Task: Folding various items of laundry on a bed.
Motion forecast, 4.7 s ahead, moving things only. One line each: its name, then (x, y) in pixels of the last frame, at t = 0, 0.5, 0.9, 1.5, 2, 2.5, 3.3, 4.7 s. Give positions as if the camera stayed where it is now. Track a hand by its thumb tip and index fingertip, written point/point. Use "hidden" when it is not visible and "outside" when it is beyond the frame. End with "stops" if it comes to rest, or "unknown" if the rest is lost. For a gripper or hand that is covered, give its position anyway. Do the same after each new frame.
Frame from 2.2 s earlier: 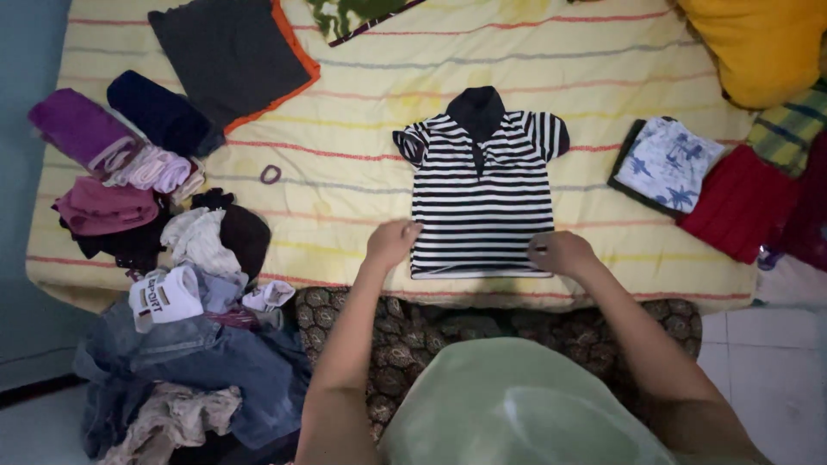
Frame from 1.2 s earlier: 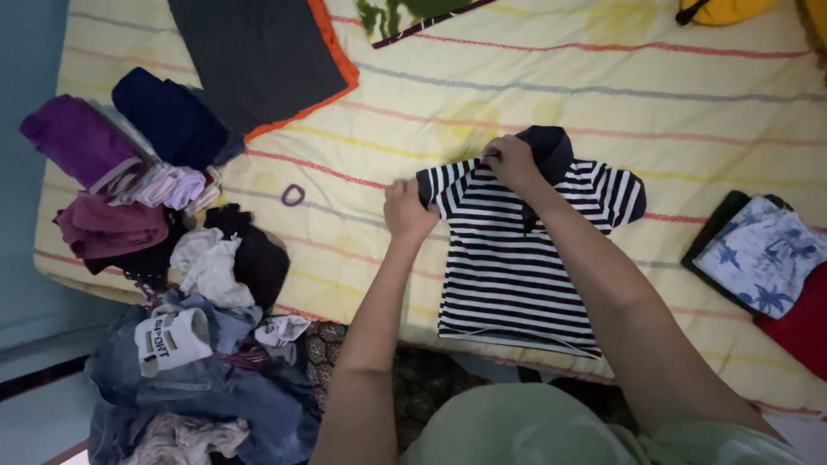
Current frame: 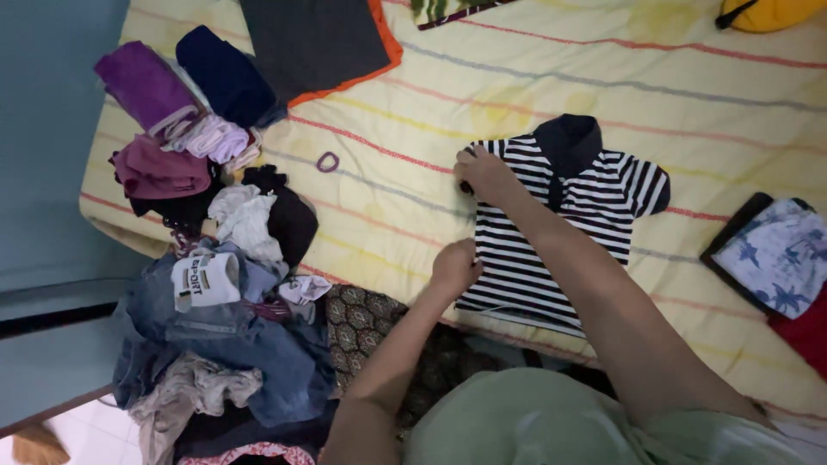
black and white striped polo shirt: (553, 230) (561, 237) (571, 233) (564, 229) (560, 227) (572, 227) (573, 218) (560, 223)
left hand: (480, 261)/(476, 252) (510, 281)/(515, 267) (540, 291)/(546, 269) (524, 217)/(515, 199) (513, 223)/(508, 211) (513, 270)/(501, 250) (512, 293)/(506, 277) (527, 216)/(549, 153)
right hand: (469, 182)/(461, 172) (568, 189)/(563, 177) (599, 191)/(595, 180) (536, 156)/(522, 146) (542, 149)/(543, 123) (531, 258)/(537, 223) (553, 284)/(547, 248) (552, 186)/(576, 155)

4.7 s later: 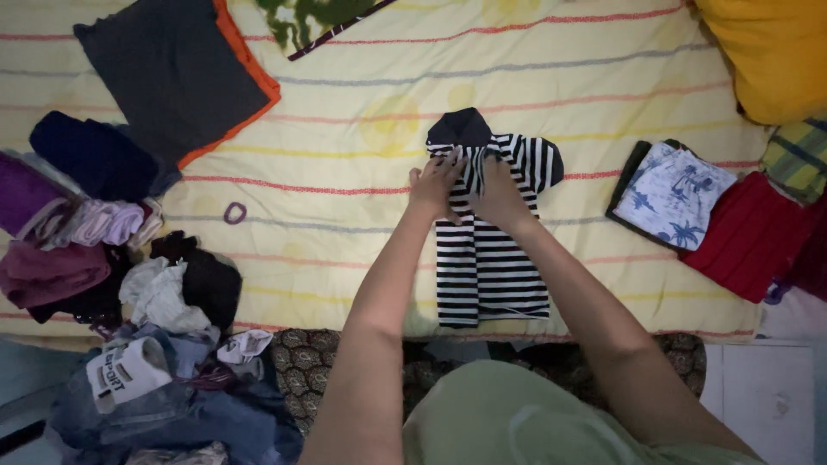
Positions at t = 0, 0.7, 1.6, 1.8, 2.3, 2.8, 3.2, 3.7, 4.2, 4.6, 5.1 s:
black and white striped polo shirt: (488, 226) (489, 225) (483, 227) (479, 227) (467, 223) (467, 216) (467, 220) (459, 221) stops
left hand: (457, 225)/(463, 159) (437, 155)/(427, 146) (552, 180)/(535, 168) (518, 151)/(501, 144) (447, 136)/(443, 125) (433, 134)/(431, 125) (450, 145)/(426, 129) (473, 292)/(482, 235) (464, 181)/(443, 153) (441, 171)/(425, 164) (444, 165)/(430, 162)
right hand: (472, 192)/(488, 157) (468, 189)/(462, 159) (522, 279)/(518, 244) (508, 286)/(499, 242) (479, 301)/(468, 254) (470, 305)/(459, 257) (474, 265)/(468, 232) (475, 207)/(477, 156) (474, 183)/(474, 145) (466, 190)/(468, 136) (459, 188)/(460, 145)

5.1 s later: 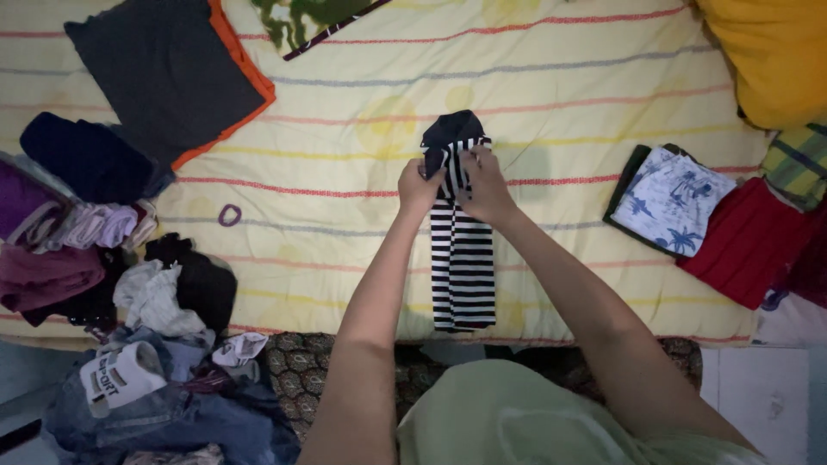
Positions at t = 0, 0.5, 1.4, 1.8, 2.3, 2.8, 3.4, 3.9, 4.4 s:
black and white striped polo shirt: (461, 223) (456, 231) (455, 235) (454, 229) (460, 228) (465, 245) (469, 230) (463, 193) (459, 195)
left hand: (444, 170)/(430, 166) (459, 180)/(442, 161) (463, 200)/(452, 183) (442, 301)/(448, 290) (441, 328)/(456, 309) (442, 323)/(458, 316) (451, 241)/(446, 237) (443, 152)/(439, 154) (426, 172)/(409, 156)
right hand: (460, 193)/(462, 150) (445, 200)/(452, 154) (475, 191)/(472, 159) (481, 288)/(462, 270) (477, 312)/(461, 295) (486, 342)/(474, 329) (498, 247)/(490, 239) (482, 160)/(473, 144) (493, 165)/(507, 149)

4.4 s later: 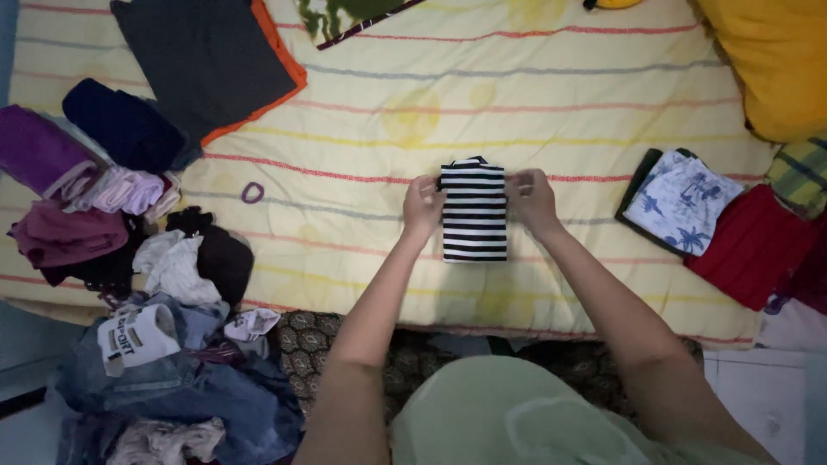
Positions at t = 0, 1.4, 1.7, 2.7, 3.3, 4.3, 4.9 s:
black and white striped polo shirt: (473, 212) (474, 219) (473, 217) (474, 223) (477, 234) (756, 280) outside
left hand: (443, 190)/(428, 175) (438, 251)/(443, 244) (449, 255)/(447, 246) (449, 249)/(431, 237) (458, 237)/(464, 227) (705, 278)/(719, 227) (762, 257)/(806, 190)
right hand: (505, 186)/(519, 171) (507, 251)/(507, 247) (503, 257)/(499, 250) (507, 244)/(514, 236) (493, 234)/(486, 226) (724, 307)/(782, 246) (823, 282)/outside

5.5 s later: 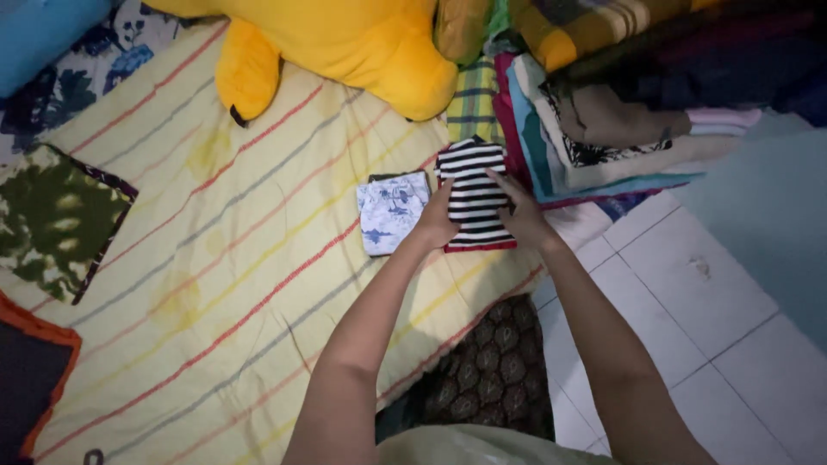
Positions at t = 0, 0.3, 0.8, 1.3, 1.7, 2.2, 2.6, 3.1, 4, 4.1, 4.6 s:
left hand: (459, 224)/(452, 175) (451, 227)/(447, 178) (459, 220)/(462, 188) (453, 218)/(459, 184) (445, 239)/(447, 231) (329, 373)/(335, 358) outside/(260, 462) outside outside outside outside
right hand: (502, 209)/(487, 169) (498, 213)/(485, 170) (468, 216)/(469, 180) (457, 222)/(464, 182) (444, 232)/(455, 196) (335, 367)/(307, 340) outside/(222, 461) outside outside outside outside

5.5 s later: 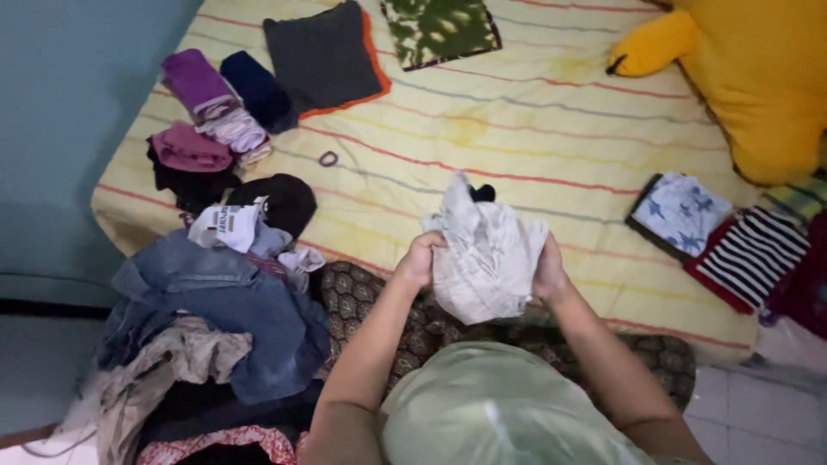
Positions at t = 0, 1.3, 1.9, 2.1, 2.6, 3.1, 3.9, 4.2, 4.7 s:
off-white small garment: (482, 256) (360, 261) (261, 298) (255, 287) (314, 231) (456, 220) (523, 229) (494, 249) (529, 241)
small black garment: (482, 194) (429, 218) (294, 221) (286, 217) stops
left hand: (444, 240)/(465, 234) (331, 239)/(332, 227) (217, 290)/(231, 269) (223, 280)/(237, 258) (302, 224)/(308, 202) (383, 183)/(405, 177) (489, 209)/(489, 203) (513, 220)/(520, 214) (531, 288)/(546, 283)
right hand: (537, 228)/(503, 225) (437, 229)/(428, 205) (319, 246)/(311, 203) (313, 243)/(304, 204) (363, 217)/(344, 212) (496, 203)/(484, 202) (553, 206)/(556, 200) (509, 236)/(501, 231) (503, 233)/(499, 226)

